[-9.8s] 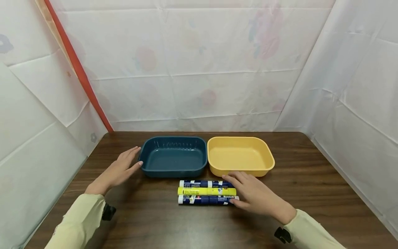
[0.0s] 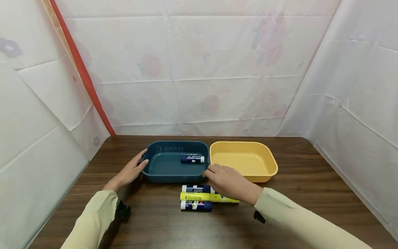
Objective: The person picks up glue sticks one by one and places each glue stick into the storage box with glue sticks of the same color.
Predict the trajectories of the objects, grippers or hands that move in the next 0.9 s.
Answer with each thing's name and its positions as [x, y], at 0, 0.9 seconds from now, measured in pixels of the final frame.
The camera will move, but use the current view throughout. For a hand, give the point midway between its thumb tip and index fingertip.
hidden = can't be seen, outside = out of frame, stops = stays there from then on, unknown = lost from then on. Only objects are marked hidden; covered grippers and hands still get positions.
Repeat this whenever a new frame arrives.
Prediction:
right hand: [201, 181] [213, 200]

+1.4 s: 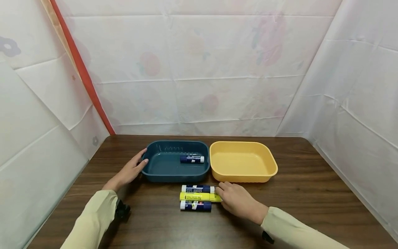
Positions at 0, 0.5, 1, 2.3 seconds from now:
yellow glue stick: [218, 198] [219, 197] [221, 190] [229, 159]
right hand: [213, 199] [215, 198] [216, 191] [225, 161]

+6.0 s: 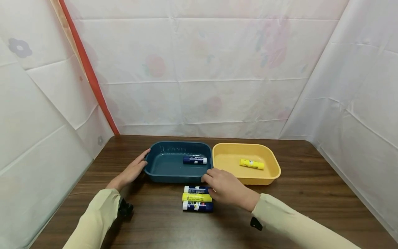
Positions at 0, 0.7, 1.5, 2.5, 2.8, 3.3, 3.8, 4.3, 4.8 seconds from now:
blue glue stick with white base: [198, 206] [198, 206] [193, 206] [196, 195] [196, 187] [197, 172] [195, 164] [193, 160] [194, 164]
right hand: [200, 187] [189, 204] [188, 208] [191, 196] [192, 188] [191, 173] [189, 167] stops

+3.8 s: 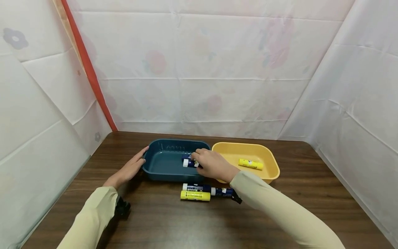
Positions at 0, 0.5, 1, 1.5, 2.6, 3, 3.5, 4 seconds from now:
right hand: [188, 166] [186, 161] [186, 164] [184, 166] [185, 164] [186, 171] [184, 194] [187, 196]

